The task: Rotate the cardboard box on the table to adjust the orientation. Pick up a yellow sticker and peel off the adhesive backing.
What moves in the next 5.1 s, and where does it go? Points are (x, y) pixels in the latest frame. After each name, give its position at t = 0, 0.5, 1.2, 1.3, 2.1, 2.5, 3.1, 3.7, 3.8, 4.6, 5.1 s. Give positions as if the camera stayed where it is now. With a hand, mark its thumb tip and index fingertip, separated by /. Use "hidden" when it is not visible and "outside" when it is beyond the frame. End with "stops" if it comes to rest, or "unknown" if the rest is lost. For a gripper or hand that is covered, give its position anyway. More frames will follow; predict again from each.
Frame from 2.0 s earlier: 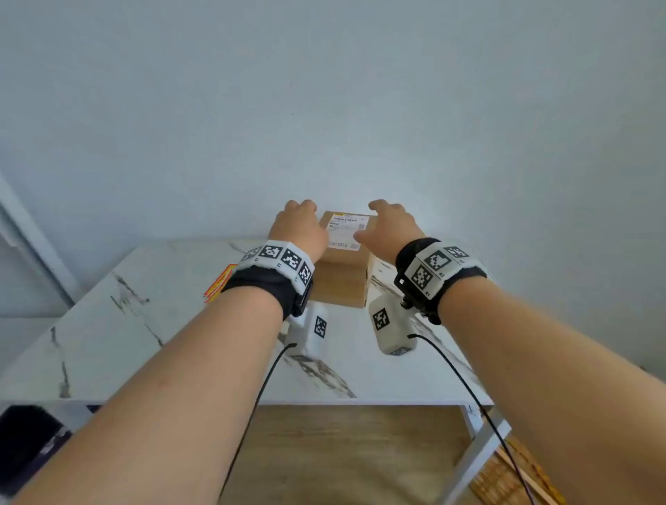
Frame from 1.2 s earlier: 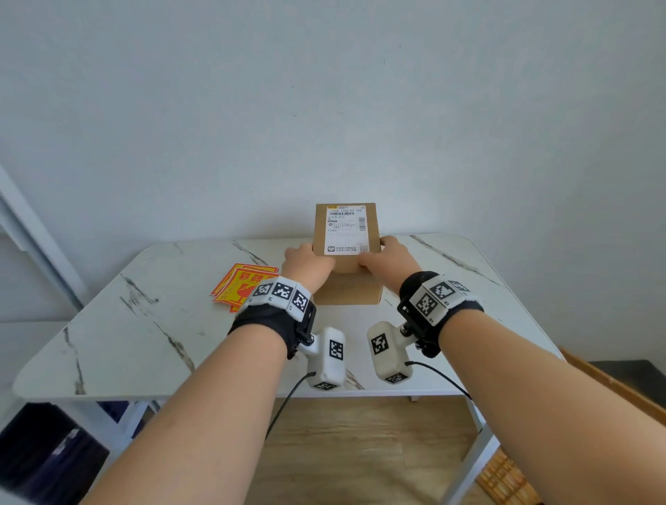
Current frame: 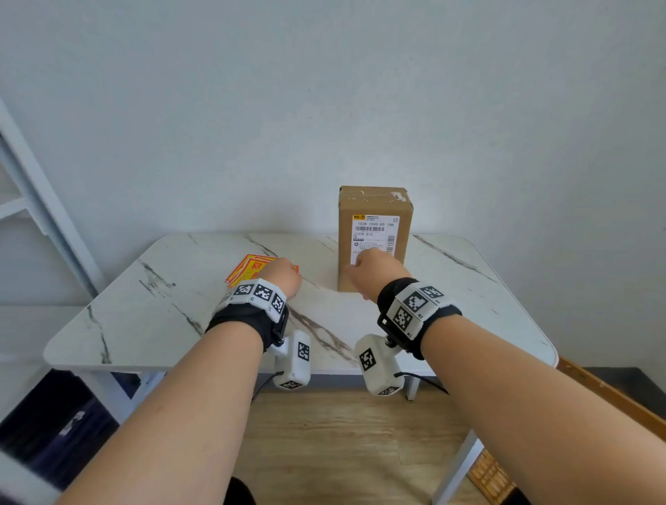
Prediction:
yellow and red fragile sticker: (256, 271) (256, 271) (263, 285) (263, 288) (334, 304) (363, 322) (351, 323) (352, 317) stops
left hand: (289, 276)/(290, 280) (238, 292)/(239, 288) (252, 303)/(262, 299) (253, 303)/(262, 299) (317, 308)/(310, 307) (334, 318)/(329, 320) (329, 323)/(329, 316) (336, 329)/(329, 318) (335, 328)/(328, 317) (335, 333)/(330, 318) (337, 335)/(334, 318)
right hand: (353, 266)/(357, 278) (292, 284)/(295, 292) (286, 295)/(281, 297) (292, 293)/(291, 286) (357, 299)/(354, 286) (373, 324)/(382, 285) (358, 334)/(352, 333) (343, 337)/(344, 338) (343, 337)/(343, 338) (337, 337)/(339, 335) (333, 339)/(338, 338)

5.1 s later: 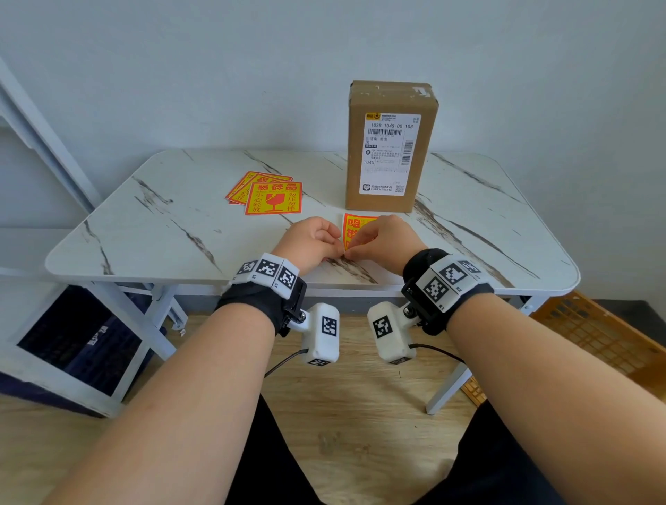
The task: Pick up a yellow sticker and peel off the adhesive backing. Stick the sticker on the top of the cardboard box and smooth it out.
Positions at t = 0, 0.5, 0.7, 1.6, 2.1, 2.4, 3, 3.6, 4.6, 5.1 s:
yellow and red fragile sticker: (357, 230) (363, 226) (373, 228) (420, 184) (401, 169) (407, 182) (390, 193) (390, 123) (396, 73) (396, 75)
translucent white backing sheet: hidden (335, 233) (349, 236) (345, 233) hidden hidden hidden hidden hidden hidden
left hand: (343, 252)/(340, 236) (331, 244)/(337, 232) (317, 238)/(345, 230) (296, 234)/(316, 229) (336, 195)/(348, 189) (412, 195)/(377, 178) (373, 166)/(368, 172) (357, 127)/(362, 121) (373, 69)/(340, 53) (374, 73)/(337, 53)
right hand: (339, 254)/(344, 254) (362, 237)/(362, 243) (381, 223)/(379, 227) (454, 169)/(465, 176) (425, 170)/(424, 176) (419, 173)/(416, 178) (416, 157)/(408, 162) (421, 135)/(427, 130) (427, 76)/(438, 64) (425, 79)/(436, 67)

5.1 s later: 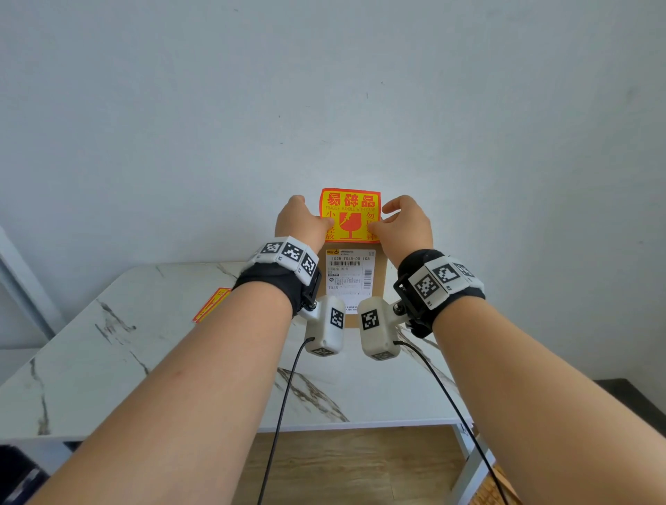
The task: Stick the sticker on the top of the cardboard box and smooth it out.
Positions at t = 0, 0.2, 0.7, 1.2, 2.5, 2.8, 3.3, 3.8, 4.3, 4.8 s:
yellow and red fragile sticker: (351, 216) (351, 216) (349, 217) (349, 217) (348, 226) (348, 227) (350, 229) stops
left hand: (331, 215)/(299, 197) (330, 215)/(298, 197) (329, 216)/(299, 200) (331, 221)/(311, 207) (327, 228)/(337, 217) (330, 224)/(337, 218) (333, 223)/(340, 213) (349, 225)/(335, 209) (353, 232)/(336, 213) (344, 229)/(320, 207)
right hand: (376, 219)/(384, 208) (375, 219)/(384, 209) (370, 220)/(382, 211) (374, 223)/(380, 211) (371, 224)/(353, 218) (370, 227)/(353, 218) (372, 223)/(360, 217) (377, 223)/(372, 213) (372, 223)/(361, 211) (376, 224)/(381, 214)

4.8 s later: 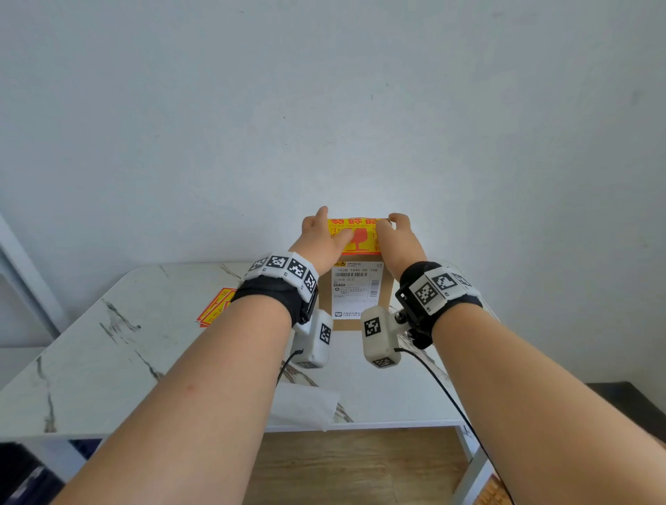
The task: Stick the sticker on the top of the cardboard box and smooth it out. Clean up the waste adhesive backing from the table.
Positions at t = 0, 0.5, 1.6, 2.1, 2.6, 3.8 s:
cardboard box with white label: (356, 275) (359, 275) (352, 247) stops
yellow and red fragile sticker: (356, 236) (358, 231) (352, 208) stops
translucent white backing sheet: (306, 407) (306, 407) (306, 407) (306, 407) (306, 407) (331, 336)
left hand: (349, 230)/(325, 207) (332, 216)/(309, 216) (330, 231)/(326, 208) (318, 228)/(305, 206) (293, 309)/(284, 277) (298, 336)/(300, 308)
right hand: (381, 225)/(385, 215) (387, 216)/(387, 243) (385, 216)/(385, 227) (387, 233)/(397, 216) (351, 281)/(355, 264) (354, 328)/(353, 326)

